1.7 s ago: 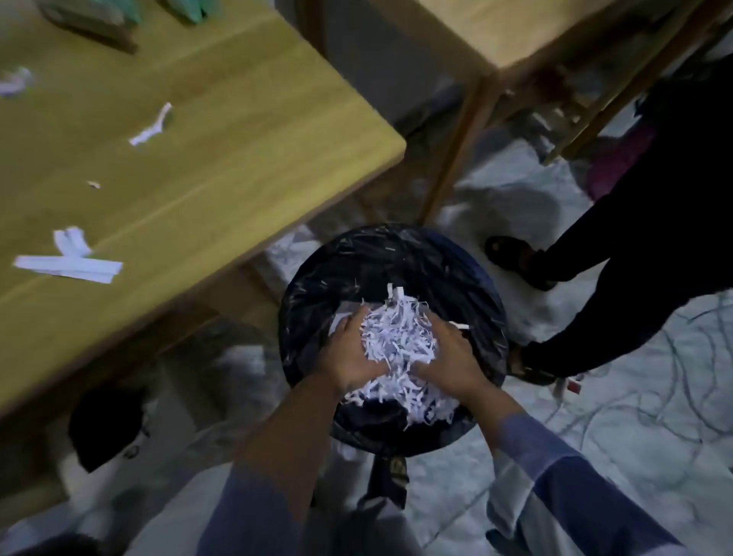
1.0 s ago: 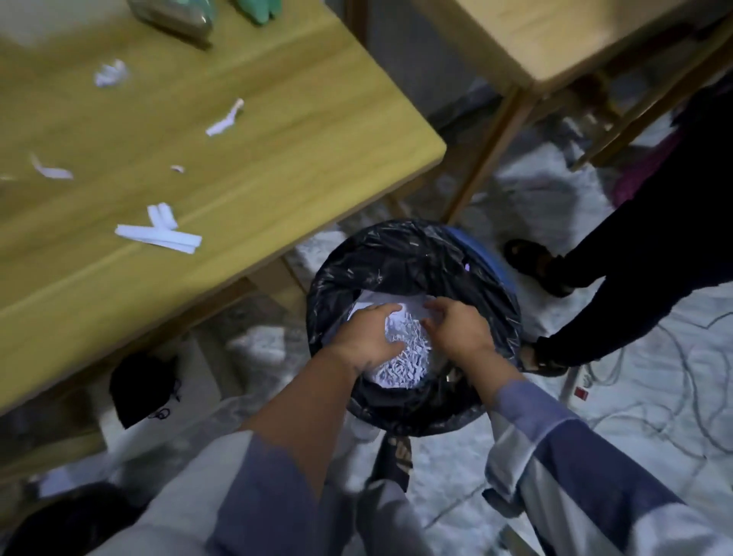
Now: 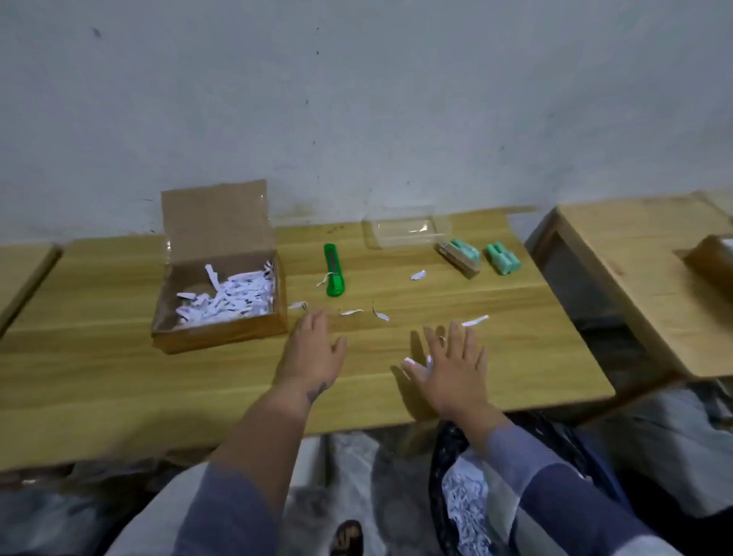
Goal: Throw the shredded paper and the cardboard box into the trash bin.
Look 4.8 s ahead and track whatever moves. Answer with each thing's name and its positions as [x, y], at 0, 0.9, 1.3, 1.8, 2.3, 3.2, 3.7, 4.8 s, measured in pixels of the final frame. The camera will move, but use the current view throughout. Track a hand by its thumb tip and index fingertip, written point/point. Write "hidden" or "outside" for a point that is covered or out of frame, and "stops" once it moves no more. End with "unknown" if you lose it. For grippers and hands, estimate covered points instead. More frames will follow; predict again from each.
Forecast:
loose white paper scraps: [421, 362] [374, 320] [427, 326] [491, 353] [462, 348] [558, 443] hidden hidden
left hand: [342, 334]/[327, 307] [337, 312]/[323, 297] [410, 335]/[406, 310] [478, 336]/[484, 303] [440, 343]/[443, 314] [555, 417]/[572, 416] [599, 456]/[592, 456] [486, 394]/[476, 342]
right hand: [405, 356]/[427, 325] [376, 302]/[381, 286] [432, 340]/[430, 321] [509, 340]/[502, 324] [456, 344]/[470, 323] [575, 449]/[575, 452] [613, 481]/[604, 475] [517, 358]/[517, 367]

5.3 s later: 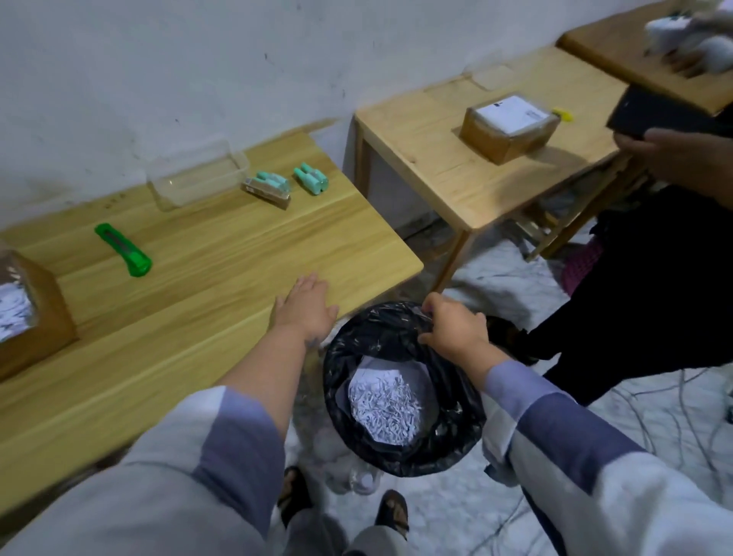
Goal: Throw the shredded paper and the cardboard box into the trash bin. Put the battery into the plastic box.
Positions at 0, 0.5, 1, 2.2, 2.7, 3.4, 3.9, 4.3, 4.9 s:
open cardboard box with paper shreds: [29, 312] [29, 312] [84, 286] [284, 333] [428, 388] [388, 397] [386, 404] stops
left hand: [335, 303]/[325, 275] [199, 320]/[182, 350] [36, 317]/outside [193, 415]/[176, 350] [369, 424]/[371, 370] [368, 407]/[362, 385] [378, 388]/[381, 380] [316, 334]/[319, 321] [162, 203]/[129, 185]
right hand: [421, 333]/[427, 312] [279, 312]/[276, 303] [101, 267]/[106, 249] [336, 334]/[329, 290] [494, 403]/[487, 370] [417, 408]/[417, 388] [425, 398]/[418, 388] [398, 325]/[391, 310] [258, 196]/[286, 167]

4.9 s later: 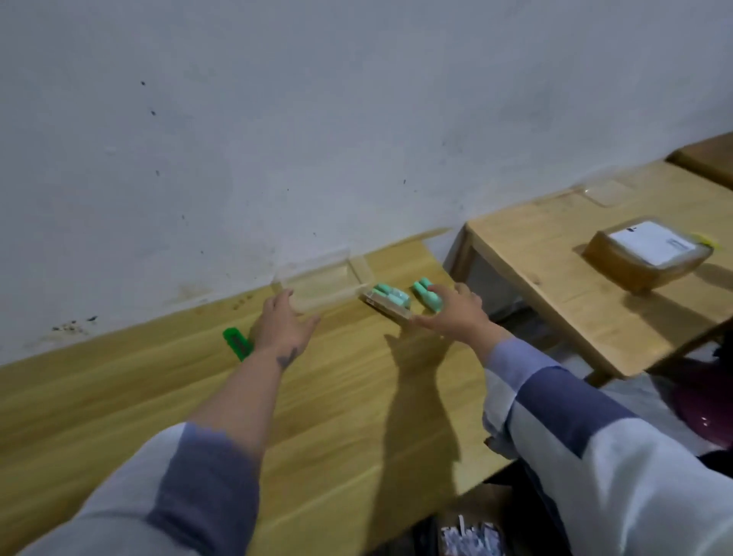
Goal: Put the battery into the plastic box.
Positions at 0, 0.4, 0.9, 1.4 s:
packs of mint-green batteries: [401, 298] [388, 294] [399, 274] [340, 255]
left hand: [318, 311]/[288, 289] [323, 289]/[274, 267] stops
right hand: [409, 315]/[430, 285] [375, 304]/[393, 284] [389, 281]/[403, 259] [339, 264]/[342, 239]

